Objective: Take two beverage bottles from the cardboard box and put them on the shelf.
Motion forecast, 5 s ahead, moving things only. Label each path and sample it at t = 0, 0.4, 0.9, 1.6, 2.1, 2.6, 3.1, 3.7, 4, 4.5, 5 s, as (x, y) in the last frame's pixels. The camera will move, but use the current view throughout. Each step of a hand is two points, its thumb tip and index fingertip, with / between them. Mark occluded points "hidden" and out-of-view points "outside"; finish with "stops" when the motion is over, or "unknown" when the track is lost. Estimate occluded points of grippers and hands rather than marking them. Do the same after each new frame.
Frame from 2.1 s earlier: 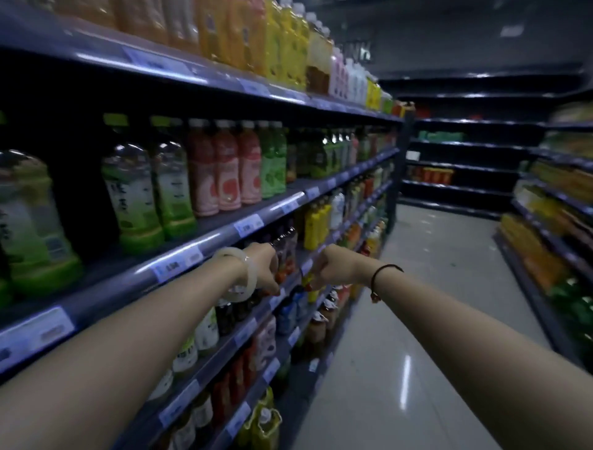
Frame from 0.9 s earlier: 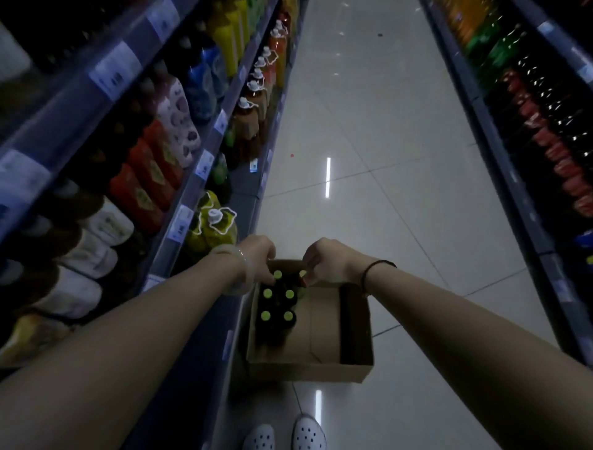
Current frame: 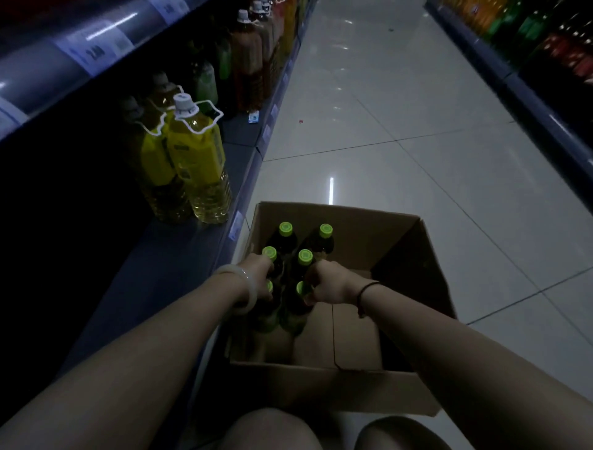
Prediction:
green tea bottle with green cap: (266, 307) (266, 307) (265, 304) (280, 296) outside hidden hidden hidden hidden hidden hidden
green tea bottle with green cap: (297, 309) (297, 309) (299, 306) (328, 290) outside hidden hidden hidden hidden hidden hidden
left hand: (272, 298)/(272, 271) (274, 303)/(266, 279) (274, 306)/(267, 292) (295, 299)/(278, 276) outside unknown
right hand: (306, 298)/(312, 288) (302, 308)/(304, 292) (296, 313)/(298, 287) (327, 294)/(324, 266) outside unknown

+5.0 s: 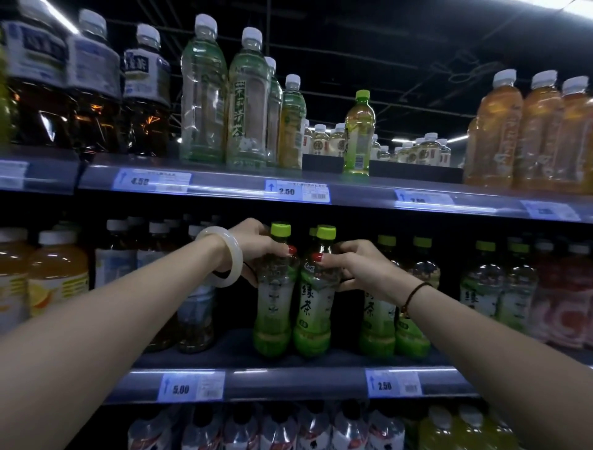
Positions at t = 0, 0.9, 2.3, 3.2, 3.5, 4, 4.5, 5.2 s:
left hand: (292, 253)/(284, 251) (299, 283)/(269, 276) outside/(432, 422) outside outside outside outside outside
right hand: (316, 260)/(320, 252) (309, 290)/(325, 279) outside outside outside outside outside outside

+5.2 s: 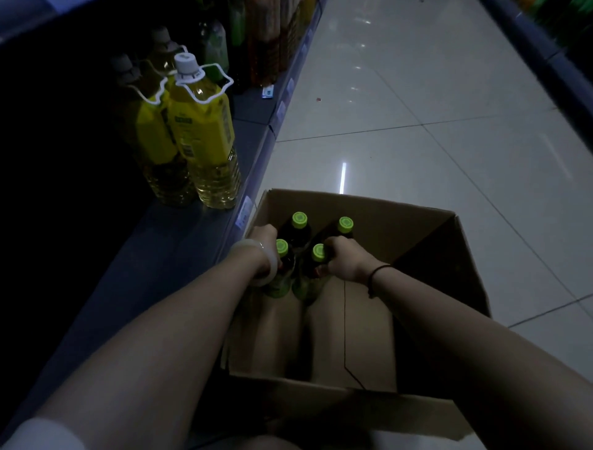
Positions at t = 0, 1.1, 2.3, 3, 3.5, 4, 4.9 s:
green tea bottle with green cap: (280, 269) (293, 267) hidden hidden hidden hidden hidden
green tea bottle with green cap: (312, 274) (337, 267) hidden hidden hidden hidden hidden
left hand: (283, 266)/(274, 245) (302, 268)/(295, 248) unknown
right hand: (316, 271)/(321, 252) (338, 269)/(337, 247) unknown

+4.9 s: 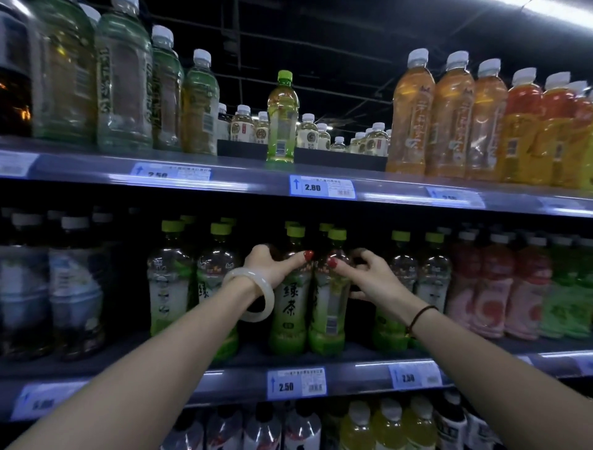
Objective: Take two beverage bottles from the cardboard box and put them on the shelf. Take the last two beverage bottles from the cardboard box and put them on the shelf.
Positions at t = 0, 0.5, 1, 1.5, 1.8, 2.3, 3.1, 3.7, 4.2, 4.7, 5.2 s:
left hand: (317, 252)/(283, 259) (308, 294)/(295, 293) (295, 333)/(269, 322) (399, 371)/(379, 351) outside outside outside outside outside outside outside
right hand: (327, 264)/(340, 256) (322, 303)/(326, 286) (327, 318)/(342, 326) (435, 388)/(455, 386) outside outside outside outside outside outside outside

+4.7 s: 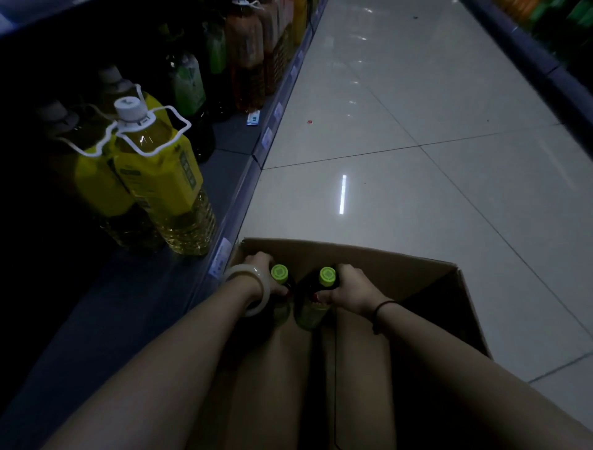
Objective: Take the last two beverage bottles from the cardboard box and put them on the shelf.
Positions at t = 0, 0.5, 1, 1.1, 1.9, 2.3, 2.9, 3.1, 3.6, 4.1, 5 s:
green tea bottle with green cap: (279, 294) (280, 297) (277, 292) (278, 279) hidden hidden hidden hidden hidden hidden hidden
green tea bottle with green cap: (317, 299) (318, 300) (343, 291) (353, 279) hidden hidden hidden hidden hidden hidden hidden
left hand: (288, 292)/(271, 263) (291, 300)/(277, 271) (284, 281)/(273, 263) (286, 271)/(276, 252) unknown
right hand: (317, 297)/(324, 279) (317, 300)/(336, 271) (334, 289)/(342, 270) (344, 276)/(355, 256) unknown

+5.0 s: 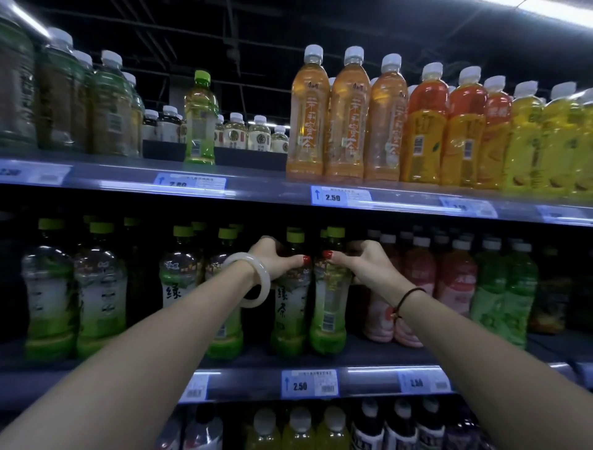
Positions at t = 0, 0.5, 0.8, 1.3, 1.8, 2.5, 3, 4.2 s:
green tea bottle with green cap: (182, 283) (182, 283) (182, 283) (182, 283) (182, 283) (182, 283) (176, 294) (156, 295)
green tea bottle with green cap: (225, 295) (225, 295) (225, 295) (225, 295) (225, 295) (225, 295) (226, 295) (200, 296)
left hand: (309, 258)/(282, 257) (307, 284)/(283, 274) (305, 310)/(293, 299) (304, 321)/(292, 312) (236, 342)/(223, 336) (161, 332)/(154, 319) (194, 310)/(183, 300) (67, 352)/(60, 336)
right hand: (325, 256)/(332, 251) (321, 291)/(337, 276) (321, 307)/(328, 294) (324, 311)/(323, 306) (284, 341)/(298, 335) (213, 331)/(234, 324) (207, 317)/(228, 308) (114, 359)/(144, 344)

